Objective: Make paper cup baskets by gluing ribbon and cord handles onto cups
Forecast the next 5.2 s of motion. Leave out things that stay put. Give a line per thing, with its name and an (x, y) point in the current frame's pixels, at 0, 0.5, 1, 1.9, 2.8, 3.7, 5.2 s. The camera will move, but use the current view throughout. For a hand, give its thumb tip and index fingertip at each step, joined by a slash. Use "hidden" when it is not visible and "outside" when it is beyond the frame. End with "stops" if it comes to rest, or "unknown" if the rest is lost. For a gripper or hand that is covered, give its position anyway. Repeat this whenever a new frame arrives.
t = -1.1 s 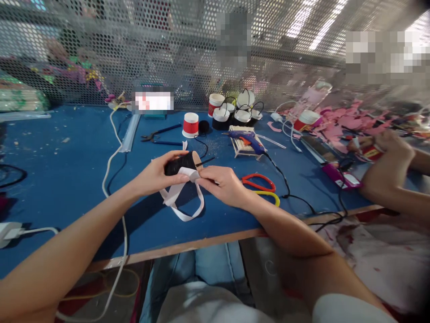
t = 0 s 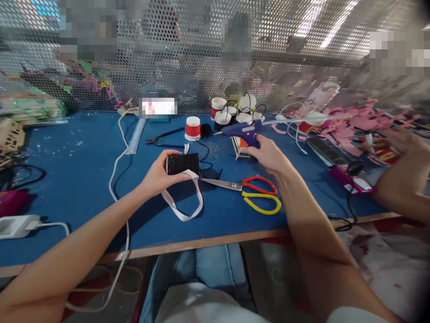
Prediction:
blue hot glue gun: (245, 131) (233, 163) (231, 163) (234, 161) (234, 160) (236, 160) (239, 159)
left hand: (190, 176)/(181, 155) (186, 168)/(177, 152) (186, 170)/(177, 153) (188, 174)/(179, 154) stops
right hand: (242, 147)/(243, 143) (223, 173)/(223, 169) (226, 173)/(224, 171) (225, 171)/(229, 174) (226, 169)/(227, 171) (226, 171)/(230, 174) (230, 171)/(229, 172)

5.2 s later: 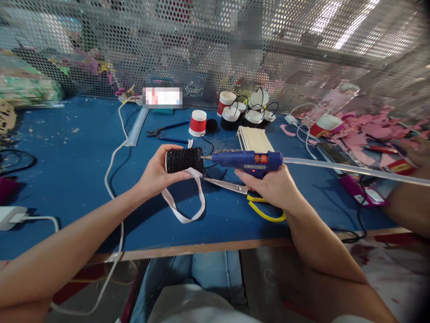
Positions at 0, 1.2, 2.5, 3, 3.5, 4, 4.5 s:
blue hot glue gun: (251, 161) (248, 162) (248, 164) (248, 164) (251, 140) (257, 135) (256, 142)
right hand: (239, 173)/(237, 174) (233, 173)/(242, 180) (235, 173)/(240, 177) (235, 174)/(238, 175) (243, 152)/(247, 154) (254, 136)/(262, 146) (218, 162)/(216, 151)

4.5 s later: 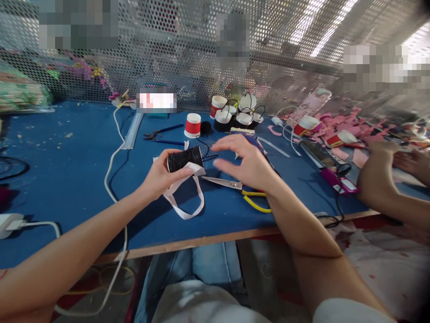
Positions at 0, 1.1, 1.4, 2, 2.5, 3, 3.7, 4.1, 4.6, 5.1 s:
black cord-wrapped paper cup basket: (185, 161) (203, 157) (198, 164) (193, 173) (192, 177) (190, 183) (188, 183) (188, 180) (188, 175) (189, 176)
short white ribbon strip: (188, 171) (196, 176) (196, 189) (174, 158) (177, 159) (182, 165) (190, 168) (190, 164) (190, 162) (193, 169)
left hand: (192, 171)/(182, 155) (187, 171)/(187, 151) (194, 182)/(202, 171) (186, 165)/(185, 165) (188, 165)/(186, 166) (193, 168)/(189, 168) (187, 162)/(202, 182) (194, 167)/(195, 172) (200, 185)/(192, 165) (203, 190)/(192, 166)
right hand: (216, 160)/(213, 150) (215, 165)/(217, 168) (208, 172)/(208, 174) (204, 182)/(204, 184) (203, 185)/(202, 187) (203, 190)/(203, 192) (203, 186)/(203, 187) (202, 182)/(202, 182) (203, 180)/(202, 182) (199, 186)/(205, 190)

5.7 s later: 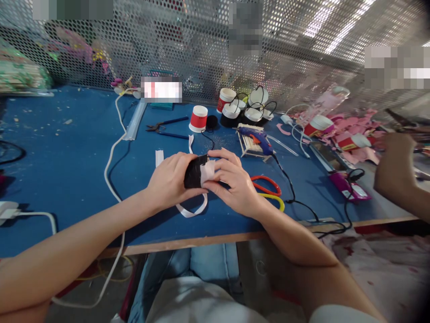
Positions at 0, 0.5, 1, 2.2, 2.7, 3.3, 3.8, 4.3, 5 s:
black cord-wrapped paper cup basket: (198, 172) (195, 171) (196, 173) (207, 163) (207, 164) (208, 166) (208, 167) (207, 168) (200, 169)
short white ribbon strip: (208, 171) (198, 158) (193, 156) (194, 167) (194, 169) (192, 163) stops
left hand: (206, 191)/(199, 159) (206, 185)/(203, 159) (201, 169)/(201, 157) (198, 169)/(192, 172) (200, 172)/(193, 175) (191, 160)/(186, 164) (193, 162)/(186, 167) (192, 162)/(180, 165) (191, 159)/(196, 152)
right hand: (204, 183)/(208, 187) (206, 182)/(211, 182) (211, 176)/(217, 149) (202, 174)/(207, 156) (202, 173)/(209, 158) (205, 177)/(208, 156) (207, 176)/(208, 155) (206, 179)/(206, 157) (198, 184)/(201, 158)

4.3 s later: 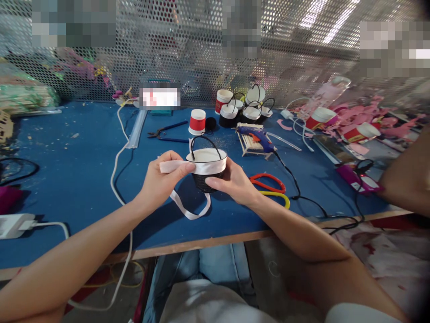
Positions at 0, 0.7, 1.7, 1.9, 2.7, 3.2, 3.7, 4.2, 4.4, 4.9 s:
black cord-wrapped paper cup basket: (207, 170) (201, 171) (193, 176) (193, 175) (195, 173) (195, 180) (192, 179) (194, 183) (195, 183) (197, 172)
short white ribbon strip: (194, 168) (191, 167) (193, 166) (194, 166) (197, 172) (196, 176) (198, 169) (198, 175) (197, 175) (192, 180)
left hand: (191, 165)/(181, 169) (191, 163)/(195, 155) (194, 164)/(196, 158) (196, 167)/(195, 159) (199, 176)/(194, 166) (197, 168)/(189, 171) (188, 156)/(205, 169) (191, 155)/(206, 164) (190, 158)/(201, 161) (193, 177)/(190, 152)
right hand: (206, 181)/(206, 160) (199, 186)/(200, 161) (206, 182)/(207, 180) (204, 181)/(207, 183) (206, 177)/(208, 185) (207, 182)/(209, 190) (228, 171)/(212, 157) (205, 181)/(206, 179) (206, 181)/(210, 187) (245, 156)/(234, 151)

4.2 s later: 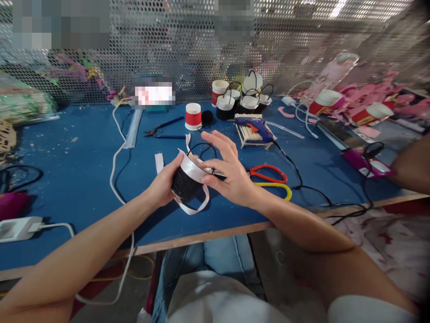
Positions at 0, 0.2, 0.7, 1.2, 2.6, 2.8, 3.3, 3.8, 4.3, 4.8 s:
black cord-wrapped paper cup basket: (189, 179) (190, 179) (191, 167) (188, 167) (184, 164) (189, 172) (191, 175) (195, 167) (194, 172) (191, 167)
short white ribbon strip: (193, 170) (192, 171) (186, 176) (181, 171) (184, 159) (192, 167) (199, 170) (205, 179) (209, 187) (210, 190)
left hand: (185, 151)/(201, 159) (183, 153)/(197, 156) (186, 173)/(182, 148) (189, 181)/(181, 150) (174, 148)/(178, 147) (191, 162)/(187, 151) (204, 187)/(199, 164) (200, 183)/(202, 185) (198, 184)/(203, 158) (196, 178)/(194, 153)
right hand: (199, 176)/(201, 174) (200, 176)/(206, 182) (237, 148)/(226, 143) (205, 168)/(216, 171) (203, 172)/(200, 151) (198, 177)/(201, 144) (202, 169)/(207, 173) (208, 157)/(210, 164) (209, 156)/(210, 164) (270, 117)/(270, 112)

